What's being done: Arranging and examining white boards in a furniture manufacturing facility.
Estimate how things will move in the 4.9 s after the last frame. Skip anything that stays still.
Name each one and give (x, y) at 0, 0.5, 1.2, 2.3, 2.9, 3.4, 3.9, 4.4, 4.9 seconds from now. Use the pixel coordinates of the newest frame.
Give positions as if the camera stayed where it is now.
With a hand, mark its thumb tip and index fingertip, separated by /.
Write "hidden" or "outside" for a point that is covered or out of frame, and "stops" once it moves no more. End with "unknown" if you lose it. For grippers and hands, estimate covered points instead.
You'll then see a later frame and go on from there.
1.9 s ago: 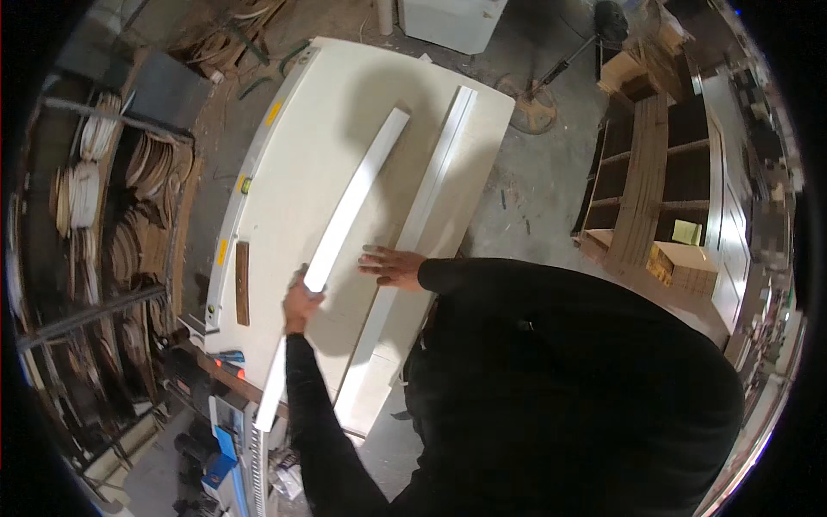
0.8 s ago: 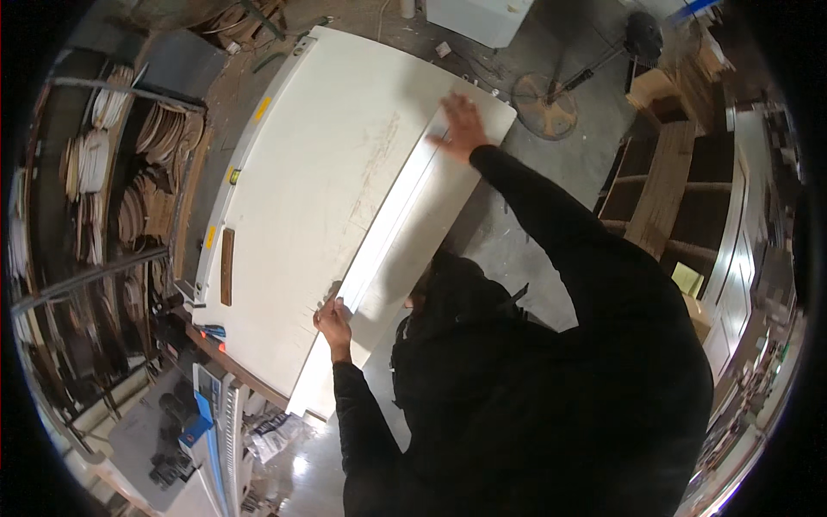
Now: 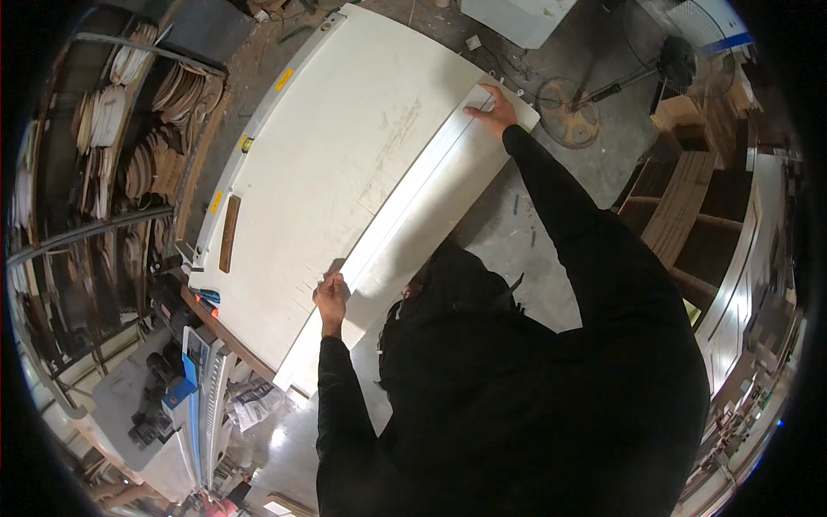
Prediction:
bundle of long white boards: (390, 229) (392, 224) (389, 231) (356, 275) (353, 278) (377, 252) (384, 239) (384, 243) (371, 257)
left hand: (340, 275)/(339, 272) (369, 279)/(337, 264) (368, 278)/(338, 267) (365, 285)/(335, 269) (338, 321)/(314, 309) (341, 324)/(315, 310) (341, 324)/(316, 314) (339, 325)/(312, 313) (334, 326)/(309, 315)
right hand: (462, 110)/(480, 86) (470, 111)/(481, 88) (472, 109)/(481, 86) (388, 248)/(365, 229) (397, 243)/(373, 224) (396, 251)/(373, 228) (393, 250)/(368, 236) (391, 255)/(367, 238) (388, 255)/(365, 235)

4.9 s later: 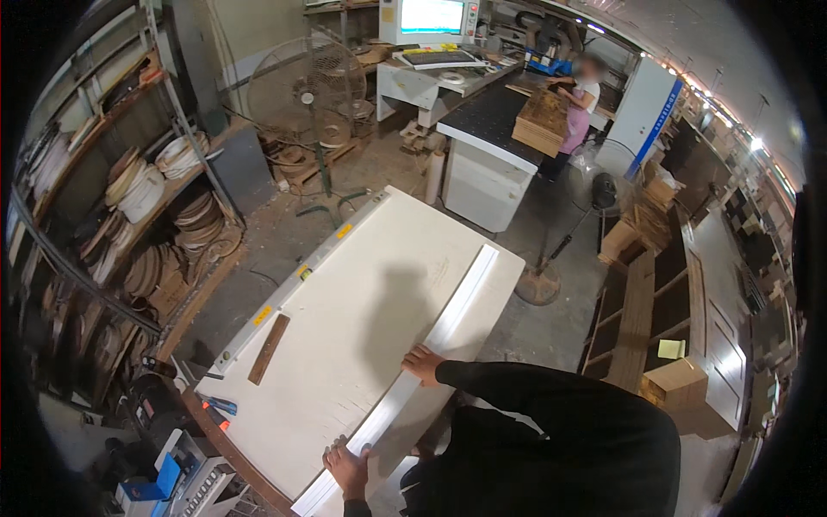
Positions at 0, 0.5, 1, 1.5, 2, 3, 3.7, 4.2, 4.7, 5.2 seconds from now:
bundle of long white boards: (408, 385) (406, 380) (404, 397) (394, 402) (395, 400) (392, 409) (395, 406) (401, 393) (410, 383) (419, 371)
left hand: (370, 451)/(341, 440) (347, 442)/(334, 442) (363, 452)/(344, 456) (377, 427)/(355, 427) (342, 451)/(317, 463) (287, 485)/(272, 499) (335, 445)/(304, 458) (397, 417)/(364, 409) (385, 424)/(361, 415) (391, 425)/(357, 419)
right hand: (422, 384)/(403, 366) (414, 386)/(398, 368) (417, 394)/(400, 373) (418, 383)/(401, 365) (421, 380)/(404, 361) (426, 374)/(408, 356) (426, 375)/(409, 357) (418, 383)/(402, 365) (378, 426)/(358, 402) (432, 320)/(425, 296)

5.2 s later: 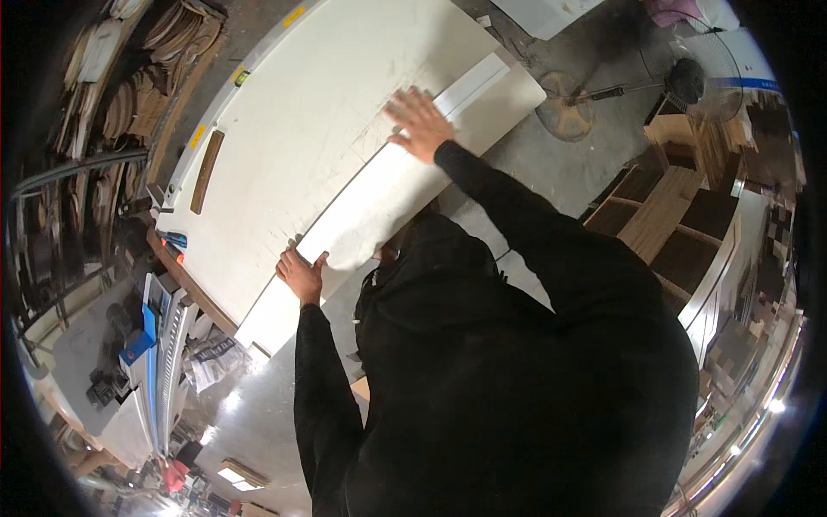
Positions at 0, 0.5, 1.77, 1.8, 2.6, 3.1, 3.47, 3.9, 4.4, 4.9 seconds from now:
bundle of long white boards: (362, 199) (379, 172) (354, 201) (354, 202) (354, 207) (367, 216) (353, 221) (367, 196) stops
long white board: hidden hidden (142, 309) (142, 309) (142, 309) (142, 309) (161, 231) (228, 198) (299, 202) (359, 168)
left hand: (328, 254)/(293, 246) (333, 235)/(300, 225) (329, 253)/(296, 242) (329, 252)/(296, 242) (339, 241)/(306, 227) (251, 228)/(232, 226) (180, 241)/(160, 233) (264, 195)/(246, 180) (327, 187)/(323, 182) (334, 213)/(323, 207)
right hand: (387, 138)/(385, 104) (513, 35)/(521, 26) (402, 170)/(376, 152) (402, 169)/(377, 151) (371, 212)/(351, 180) (376, 216)/(361, 187) (360, 227)/(345, 199) (362, 226)/(348, 198) (355, 229)/(337, 197) (345, 228)/(321, 194)

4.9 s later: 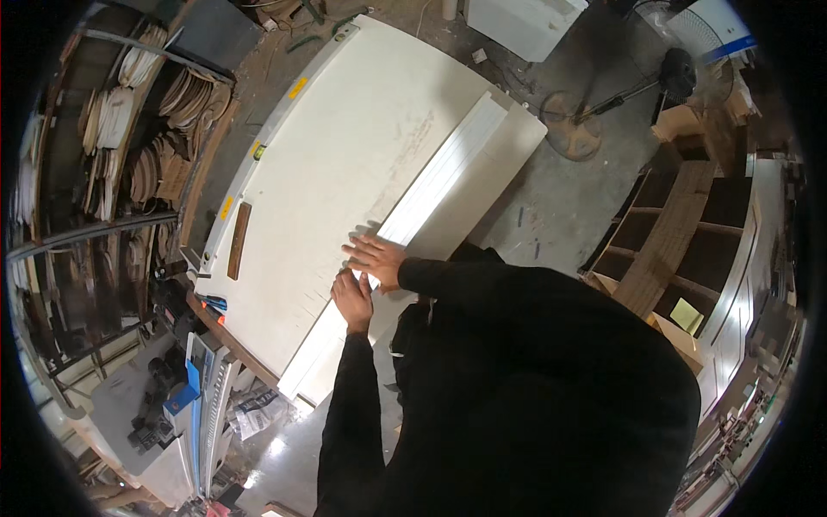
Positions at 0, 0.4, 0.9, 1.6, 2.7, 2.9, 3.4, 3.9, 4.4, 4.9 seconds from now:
bundle of long white boards: (392, 244) (395, 237) (389, 234) (388, 238) (374, 257) (361, 266) (361, 277) (371, 279) (371, 299) (371, 292)
long white board: (379, 238) (393, 239) (397, 234) (398, 237) hidden hidden hidden hidden hidden hidden
left hand: (363, 274)/(353, 269) (362, 272)/(348, 267) (357, 268)/(348, 267) (357, 267)/(347, 267) (373, 253)/(361, 252) (373, 254)/(360, 252) (322, 310)/(322, 309) (324, 315)/(323, 316) (328, 322)/(321, 325) (332, 322)/(327, 324)
right hand: (376, 287)/(350, 258) (478, 108)/(499, 81) (475, 107)/(477, 91) (475, 107)/(477, 93) (407, 267)/(366, 233) (398, 261)/(374, 232) (402, 253)/(379, 223) (421, 241)/(393, 211) (417, 253)/(393, 226) (413, 255)/(389, 230)

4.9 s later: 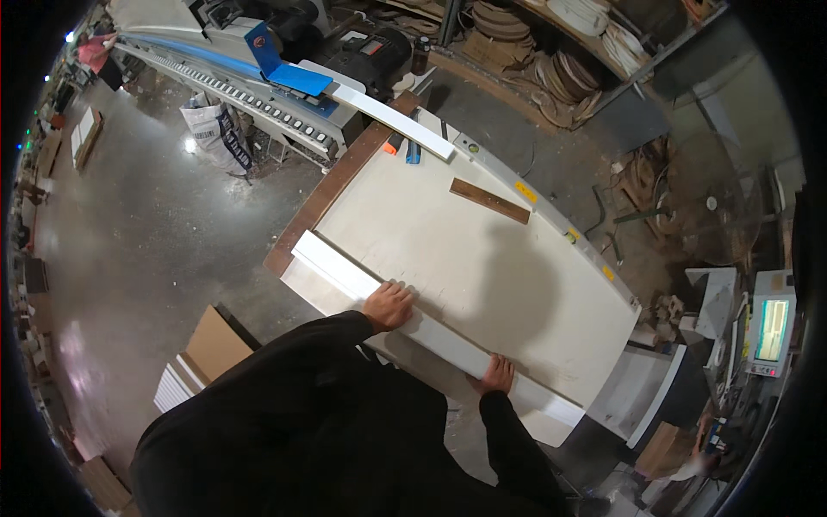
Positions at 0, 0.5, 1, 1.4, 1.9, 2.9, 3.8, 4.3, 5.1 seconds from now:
bundle of long white boards: (430, 335) (438, 327) (434, 333) (447, 340) (446, 344) (485, 361) (485, 358) (480, 356) (454, 340)
long white board: (362, 101) (362, 101) (362, 101) (362, 101) (362, 101) (500, 334) (515, 370) (509, 365) hidden
left hand: (410, 309)/(407, 302) (419, 302)/(414, 297) (415, 308)/(416, 295) (414, 341)/(427, 301) (433, 195)/(437, 157) (489, 317)/(491, 307) (468, 330)/(468, 322) (458, 327)/(467, 324) (483, 350)/(488, 337)
right hand: (469, 372)/(493, 353) (475, 369)/(500, 348) (468, 369)/(495, 351) (463, 368)/(492, 348) (458, 371)/(484, 350) (451, 359)/(482, 333) (570, 394)/(583, 408) (565, 395)/(576, 396) (527, 371)/(557, 363)

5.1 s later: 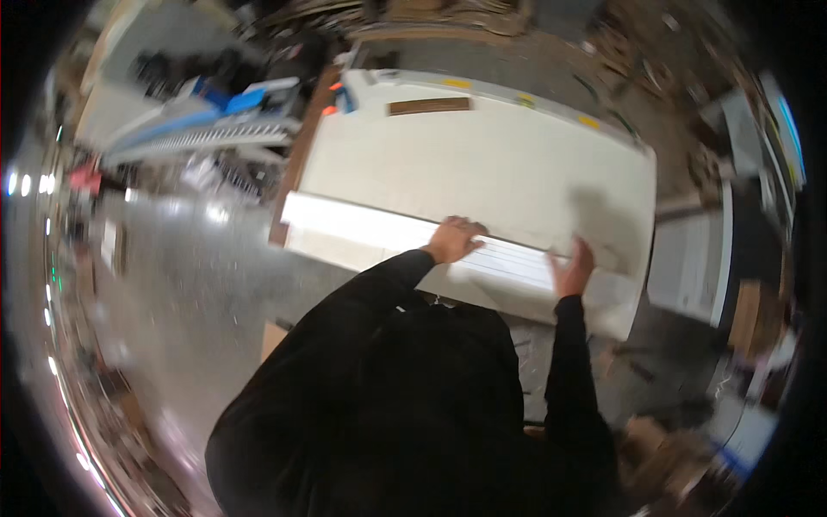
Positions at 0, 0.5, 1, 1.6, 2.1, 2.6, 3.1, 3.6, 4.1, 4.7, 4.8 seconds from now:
bundle of long white boards: (452, 247) (431, 240) (427, 241) (424, 240) (423, 240) (423, 244) (428, 250) (430, 256) (434, 253) (428, 245) (429, 245)
left hand: (484, 246)/(486, 232) (396, 217)/(391, 206) (360, 205)/(357, 205) (362, 207)/(358, 202) (361, 207)/(358, 201) (361, 210)/(358, 203) (360, 215)/(355, 209) (354, 221)/(352, 213) (355, 219)/(352, 212) (361, 212)/(356, 206) (358, 209)/(354, 203)
right hand: (547, 255)/(577, 235) (472, 269)/(491, 229) (476, 272)/(497, 234) (477, 272)/(498, 235) (479, 274)/(499, 237) (479, 274)/(498, 239) (480, 281)/(501, 246) (475, 286)/(497, 252) (470, 284)/(491, 249) (478, 278)/(499, 239) (482, 276)/(502, 239)

